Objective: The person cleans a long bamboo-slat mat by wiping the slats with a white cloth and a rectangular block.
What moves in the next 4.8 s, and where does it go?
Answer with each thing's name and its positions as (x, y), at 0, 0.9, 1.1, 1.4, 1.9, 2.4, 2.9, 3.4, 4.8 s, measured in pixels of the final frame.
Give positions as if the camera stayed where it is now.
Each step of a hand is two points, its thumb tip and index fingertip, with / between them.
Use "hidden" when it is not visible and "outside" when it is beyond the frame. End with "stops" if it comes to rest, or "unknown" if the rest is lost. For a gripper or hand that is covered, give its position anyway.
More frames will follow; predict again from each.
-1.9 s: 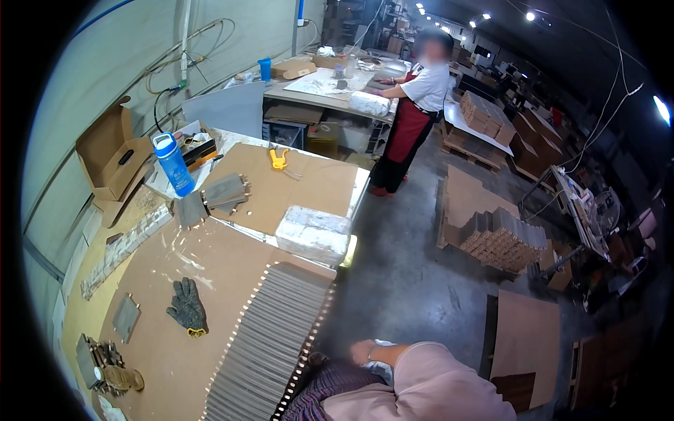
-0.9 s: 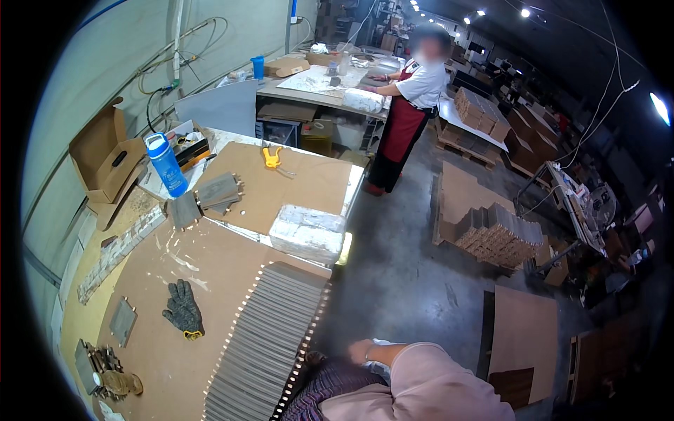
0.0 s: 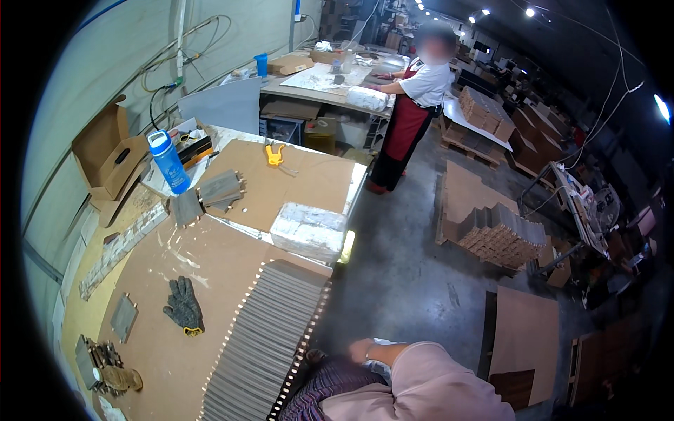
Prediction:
white cloth: (380, 360) (376, 257) (354, 224) (289, 248) (252, 316) (240, 316) (241, 342) (238, 336) (240, 324)
right hand: (355, 358)/(357, 355) (382, 229)/(384, 223) (367, 191)/(362, 183) (317, 205)/(302, 195) (267, 324)/(250, 296) (255, 321)/(243, 308) (259, 349)/(241, 341) (249, 340)/(240, 330) (250, 328)/(242, 316)

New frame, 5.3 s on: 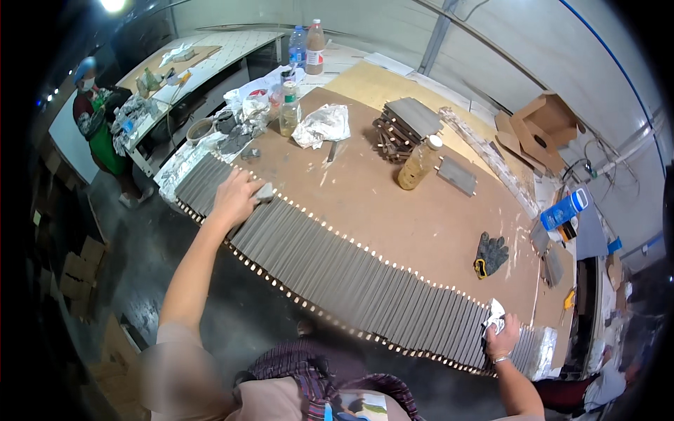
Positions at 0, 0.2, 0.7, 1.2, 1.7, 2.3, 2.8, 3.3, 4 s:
grey rectangular block: (263, 193) (264, 185) (268, 182) (275, 200) (287, 193) (282, 238) (276, 247) (267, 255) (278, 250)
left hand: (254, 200)/(262, 184) (255, 195)/(262, 179) (259, 194)/(265, 177) (265, 212)/(273, 195) (276, 205)/(285, 188) (269, 246)/(281, 229) (266, 252)/(276, 238) (258, 255)/(272, 241) (266, 261)/(276, 241)

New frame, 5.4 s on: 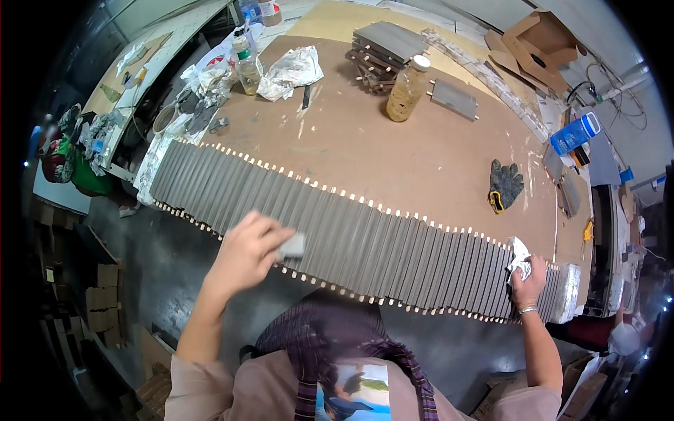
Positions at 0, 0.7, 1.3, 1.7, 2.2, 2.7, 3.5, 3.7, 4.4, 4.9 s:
grey rectangular block: (292, 245) (314, 191) (330, 187) (363, 191) (372, 188) (366, 248) (361, 222) (357, 267) (382, 244) (315, 235)
left hand: (277, 253)/(289, 231) (302, 205)/(314, 182) (314, 204)/(329, 181) (344, 207)/(361, 186) (356, 205)/(371, 185) (347, 251)/(364, 233) (355, 240)/(355, 219) (352, 272)/(352, 254) (372, 256)/(368, 241) (313, 254)/(303, 235)
right hand: (519, 270)/(526, 263) (518, 270)/(526, 261) (517, 270)/(525, 262) (516, 269)/(525, 261) (517, 269)/(525, 262) (516, 270)/(524, 262) (513, 268)/(521, 261) (514, 272)/(523, 266) (519, 257)/(530, 245) (517, 234)/(526, 225)

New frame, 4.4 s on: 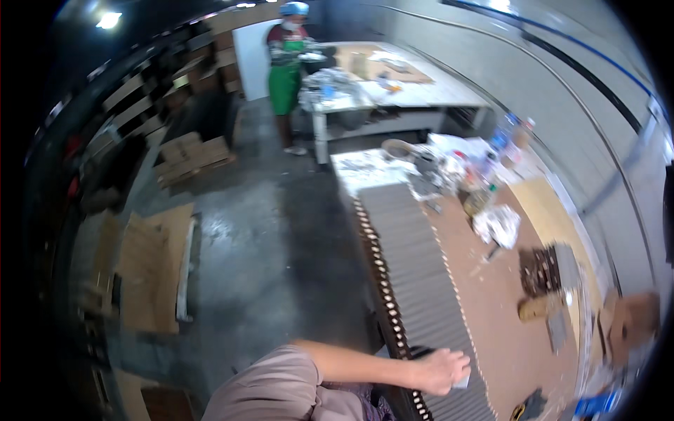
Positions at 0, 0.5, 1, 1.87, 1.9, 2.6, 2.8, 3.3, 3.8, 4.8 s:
white cloth: hidden hidden (475, 398) (461, 358) (462, 358) (456, 353) (457, 354) (456, 357) (457, 355) (458, 364)
grey rectangular block: (460, 380) (441, 342) (406, 257) (405, 258) (409, 258) (414, 257) (408, 257) (404, 249) (404, 251) (384, 222)
left hand: (447, 382)/(456, 372) (425, 349)/(434, 335) (396, 264)/(410, 250) (392, 254)/(409, 254) (395, 254)/(411, 253) (401, 250)/(416, 253) (396, 253)/(412, 251) (393, 242)/(408, 243) (391, 246)/(407, 246) (375, 218)/(393, 215)
right hand: outside outside (468, 403)/(484, 402) (445, 360)/(463, 361) (445, 360)/(463, 360) (450, 348)/(461, 352) (450, 349)/(465, 350) (446, 353)/(463, 354) (446, 349)/(460, 353) (447, 359)/(462, 362)

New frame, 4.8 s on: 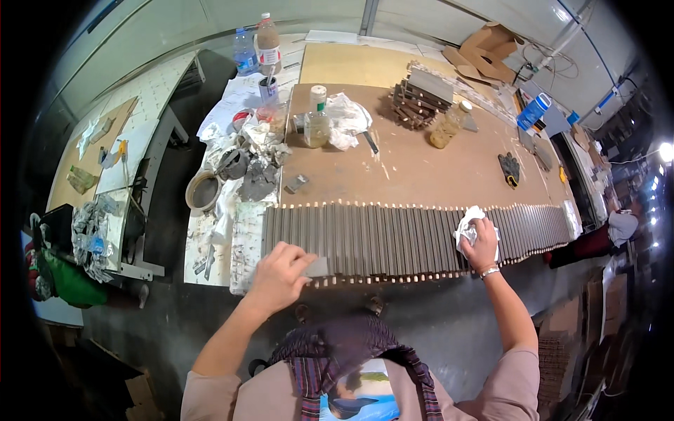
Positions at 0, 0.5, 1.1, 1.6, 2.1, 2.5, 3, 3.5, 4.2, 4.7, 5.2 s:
grey rectangular block: (316, 267) (290, 251) (282, 216) (281, 251) (275, 251) (276, 224) (275, 224) (278, 246) (267, 188) (271, 200) (262, 287)
left hand: (305, 276)/(311, 254) (281, 250)/(286, 232) (273, 234)/(280, 214) (279, 258)/(279, 235) (274, 261)/(271, 238) (269, 239)/(268, 218) (273, 241)/(269, 220) (278, 255)/(275, 234) (263, 205)/(265, 184) (261, 212)/(265, 191) (252, 296)/(258, 273)

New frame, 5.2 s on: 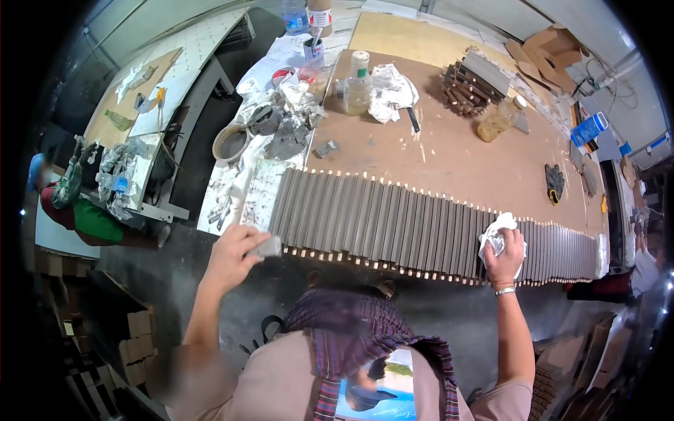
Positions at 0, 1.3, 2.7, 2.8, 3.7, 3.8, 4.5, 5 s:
white cloth: (499, 236) (497, 238) (417, 195) (413, 188) hidden hidden hidden hidden
grey rectangular block: (268, 247) (324, 133) hidden hidden hidden hidden hidden hidden
left hand: (256, 255)/(266, 233) (314, 118)/(313, 118) (383, 206)/(407, 189) (383, 211)/(410, 195) (452, 269)/(480, 257) (472, 293)/(499, 285) (535, 340)/(548, 340) (559, 321)/(571, 319)
right hand: (490, 244)/(501, 233) (479, 244)/(491, 231) (455, 301)/(458, 298) (451, 305)/(453, 301) (452, 332)/(455, 333) (459, 331)/(462, 332) (502, 365)/(505, 366) (528, 351)/(530, 352)

